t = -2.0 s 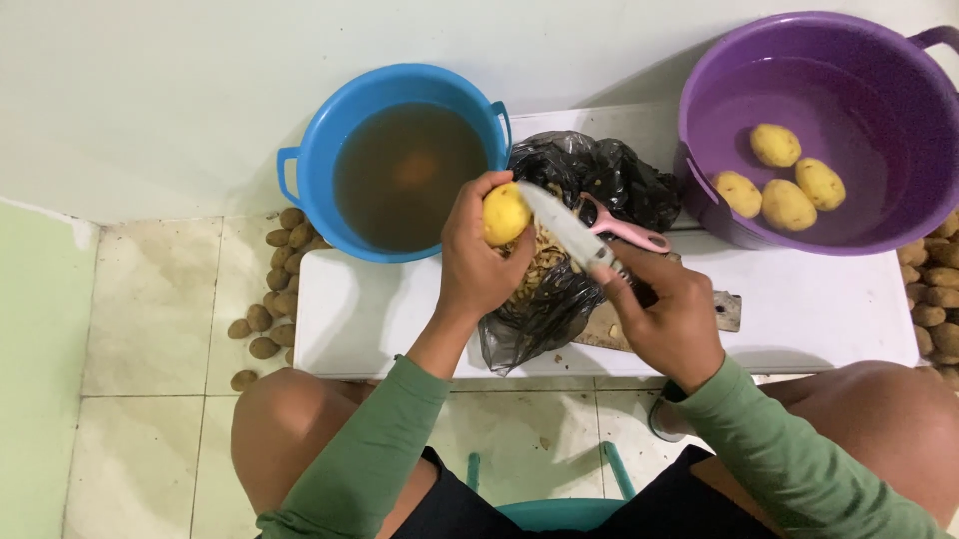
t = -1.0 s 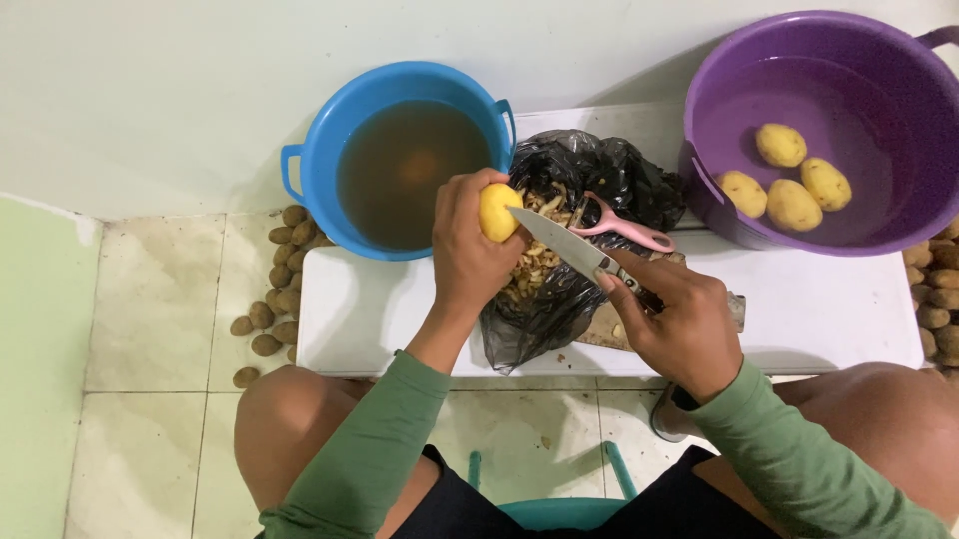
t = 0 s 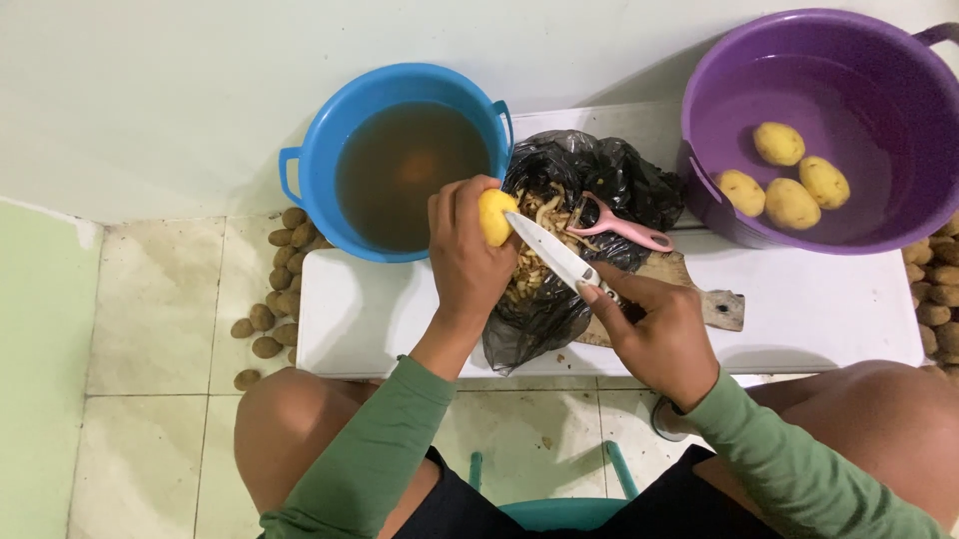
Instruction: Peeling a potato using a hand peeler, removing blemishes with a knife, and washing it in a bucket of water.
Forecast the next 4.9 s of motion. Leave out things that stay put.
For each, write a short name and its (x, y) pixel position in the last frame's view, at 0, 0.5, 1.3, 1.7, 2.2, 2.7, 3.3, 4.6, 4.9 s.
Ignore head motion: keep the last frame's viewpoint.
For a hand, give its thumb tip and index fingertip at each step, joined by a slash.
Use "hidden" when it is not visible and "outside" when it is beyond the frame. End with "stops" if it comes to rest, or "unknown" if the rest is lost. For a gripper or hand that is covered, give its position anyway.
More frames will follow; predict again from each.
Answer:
peeled yellow potato: (496, 216) (498, 211) (502, 208) (501, 210) (498, 211) (559, 259) (552, 267) (509, 211) (490, 197)
kitchen knife: (577, 273) (559, 277) (580, 254) (577, 259) (562, 279) (612, 222) (594, 257) (583, 227) (581, 254)
left hand: (509, 221)/(495, 186) (513, 228)/(490, 176) (520, 224)/(491, 172) (521, 228)/(492, 172) (508, 240)/(487, 182) (562, 285)/(565, 232) (568, 293)/(556, 237) (537, 234)/(503, 169) (509, 219)/(470, 163)
right hand: (591, 290)/(591, 271) (574, 295)/(560, 285) (592, 273)/(599, 247) (588, 278)/(593, 253) (573, 287)/(548, 290) (597, 262)/(624, 284) (597, 267)/(597, 259) (597, 252)/(596, 215) (601, 266)/(590, 243)

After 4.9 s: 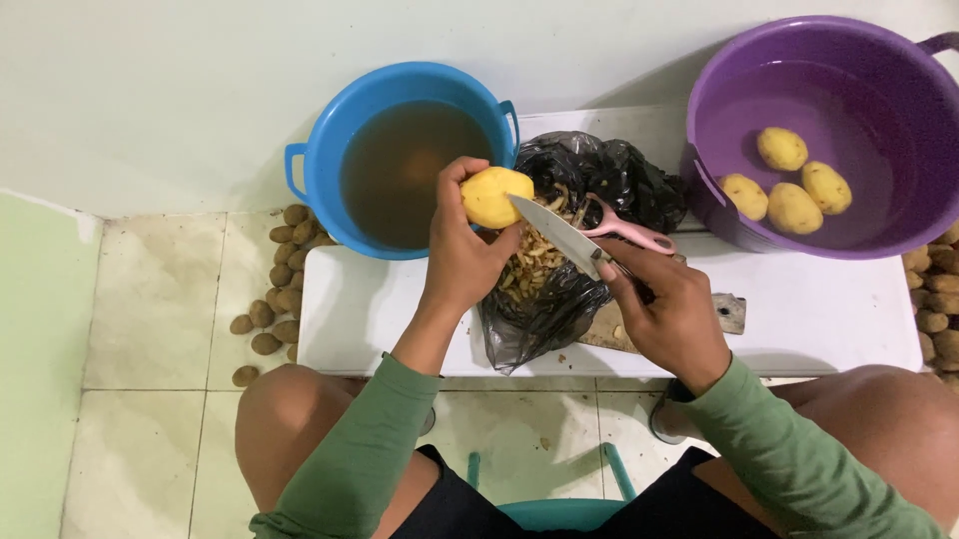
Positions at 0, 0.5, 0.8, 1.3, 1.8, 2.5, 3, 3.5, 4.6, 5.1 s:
peeled yellow potato: (496, 196) (494, 197) (509, 206) (503, 225) (493, 229) (498, 218) stops
left hand: (515, 218)/(477, 162) (514, 222)/(480, 162) (537, 219)/(514, 167) (502, 248)/(502, 172) (508, 264)/(498, 197) (495, 250)/(517, 187) (492, 254)/(523, 184) (497, 255)/(525, 189) (480, 248)/(517, 186) (496, 250)/(521, 194)
right hand: (606, 267)/(596, 243) (601, 271)/(589, 250) (608, 265)/(598, 238) (618, 255)/(608, 232) (623, 265)/(609, 254) (629, 258)/(616, 241) (634, 261)/(617, 245) (623, 274)/(604, 254) (632, 265)/(615, 249) (630, 275)/(611, 255)

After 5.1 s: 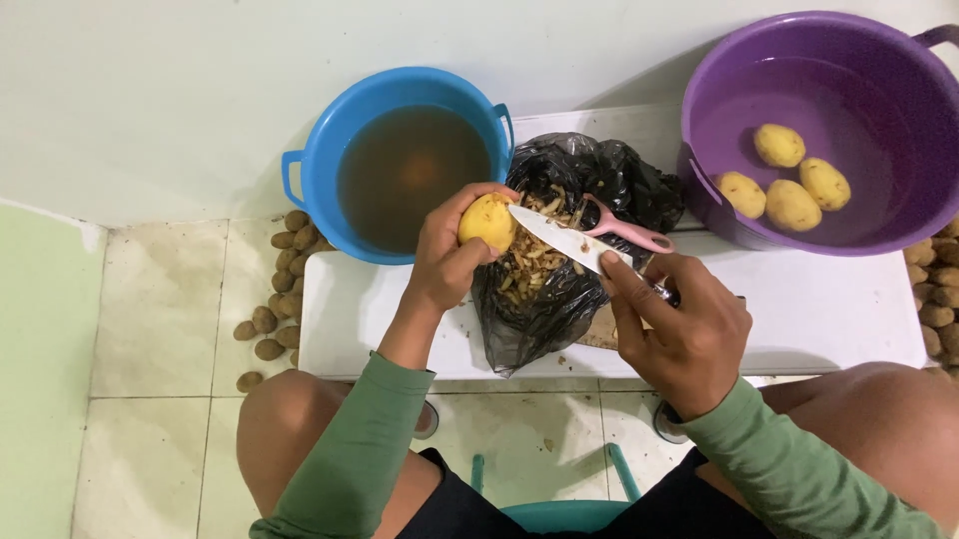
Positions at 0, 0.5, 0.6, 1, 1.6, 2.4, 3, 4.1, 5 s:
peeled yellow potato: (487, 225) (505, 237) (500, 235) (485, 227) (490, 226) (483, 239) (501, 262) (506, 227) (514, 222)
left hand: (491, 255)/(515, 198) (507, 274)/(540, 213) (501, 271)/(530, 207) (485, 260)/(517, 199) (494, 261)/(520, 205) (476, 273)/(513, 219) (486, 299)/(544, 251) (521, 252)/(537, 194) (534, 243)/(522, 179)

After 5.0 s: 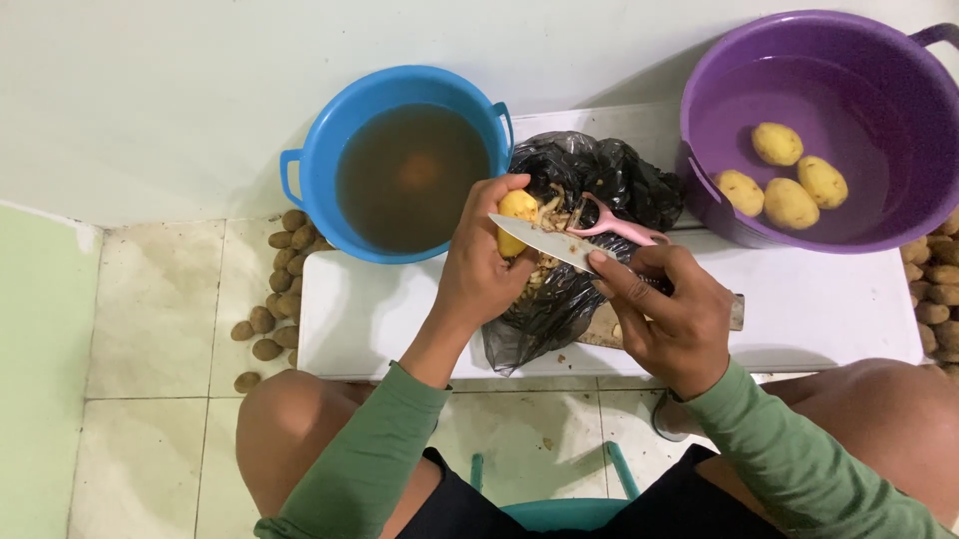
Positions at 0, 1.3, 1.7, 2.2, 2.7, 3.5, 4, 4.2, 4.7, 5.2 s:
peeled yellow potato: (515, 222) (538, 237) (538, 237) (538, 239) (552, 248) (526, 232) (521, 231) (537, 248) (528, 234) (531, 238)
kitchen knife: (580, 253) (573, 257) (575, 258) (570, 262) (604, 226) (580, 257) (578, 257) (586, 247) (575, 260) (571, 260)
left hand: (535, 243)/(523, 179) (557, 256)/(546, 200) (558, 256)/(547, 195) (557, 259)/(549, 198) (572, 264)/(562, 205) (552, 248)/(533, 189) (549, 244)/(530, 190) (553, 253)/(545, 200) (551, 248)/(531, 193) (556, 251)/(535, 197)
right hand: (613, 275)/(595, 255) (602, 280)/(584, 259) (609, 283)/(591, 263) (605, 285)/(587, 264) (637, 260)/(629, 240) (618, 280)/(599, 262) (617, 277)/(598, 265) (621, 270)/(600, 253) (615, 283)/(597, 266) (608, 282)/(588, 262)

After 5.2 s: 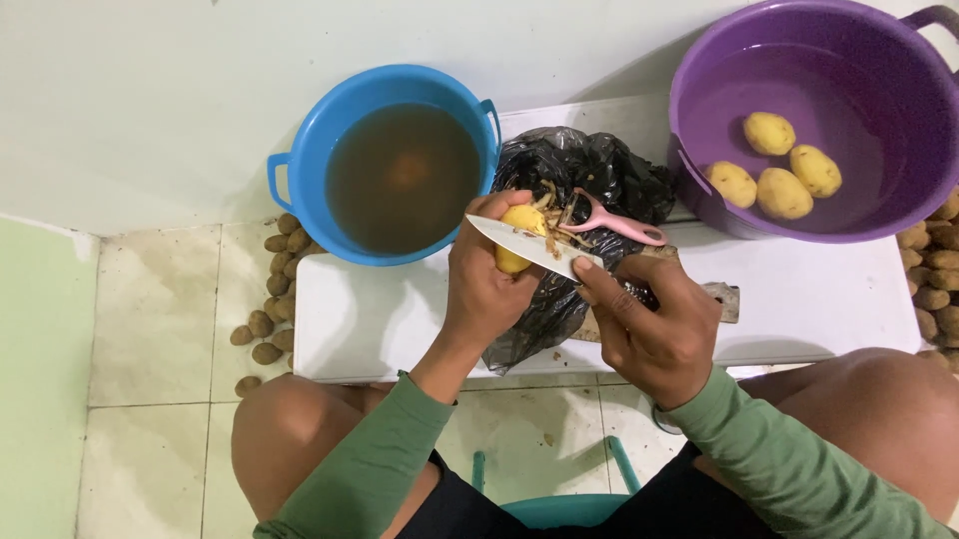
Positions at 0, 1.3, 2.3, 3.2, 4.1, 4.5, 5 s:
peeled yellow potato: (518, 237) (553, 285) (524, 257) (576, 238) (771, 103) hidden hidden
kitchen knife: (559, 258) (589, 219) (613, 234) (594, 250) stops
left hand: (545, 248)/(521, 195) (557, 308)/(596, 228) (541, 271)/(547, 256) (541, 252)/(546, 224) (558, 272)/(552, 261) (549, 272)/(544, 252) (552, 278)/(546, 255)
right hand: (597, 279)/(575, 260) (604, 244)/(603, 232) (635, 253)/(634, 238) (569, 251)/(584, 204) (753, 132)/(757, 94) (718, 146)/(722, 130) (729, 148)/(726, 134)

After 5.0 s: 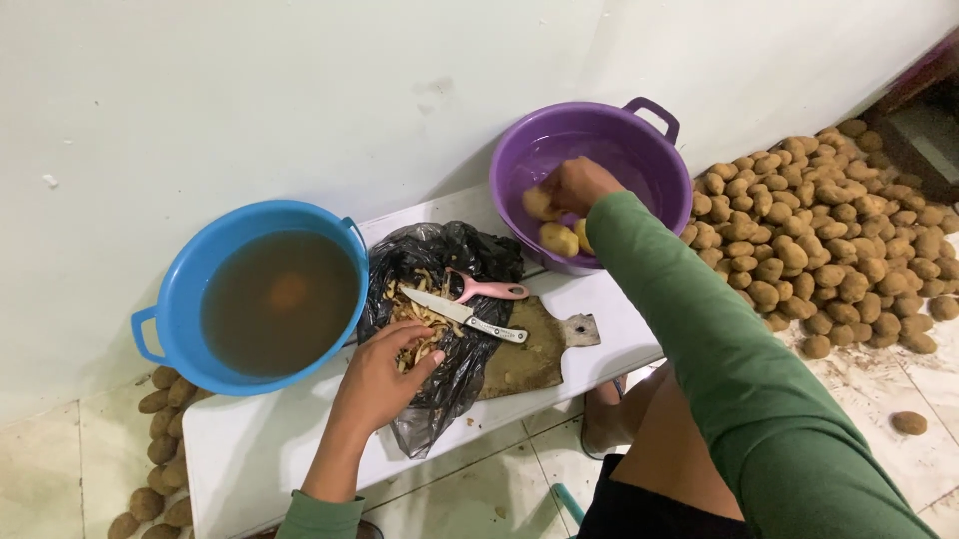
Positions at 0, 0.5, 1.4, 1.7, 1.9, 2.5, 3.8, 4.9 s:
left hand: (437, 350)/(429, 332) (436, 351)/(429, 333) (440, 355)/(440, 335) (441, 355)/(440, 335) (441, 355)/(440, 335) (438, 353)/(442, 330) (338, 348)/(391, 270) (418, 336)/(414, 336)
right hand: (552, 209)/(547, 199) (552, 195)/(552, 196) (576, 181)/(576, 182) (578, 204)/(568, 193) (583, 211)/(574, 203) (577, 185)/(575, 183) (460, 295)/(454, 282) (444, 326)/(464, 325)

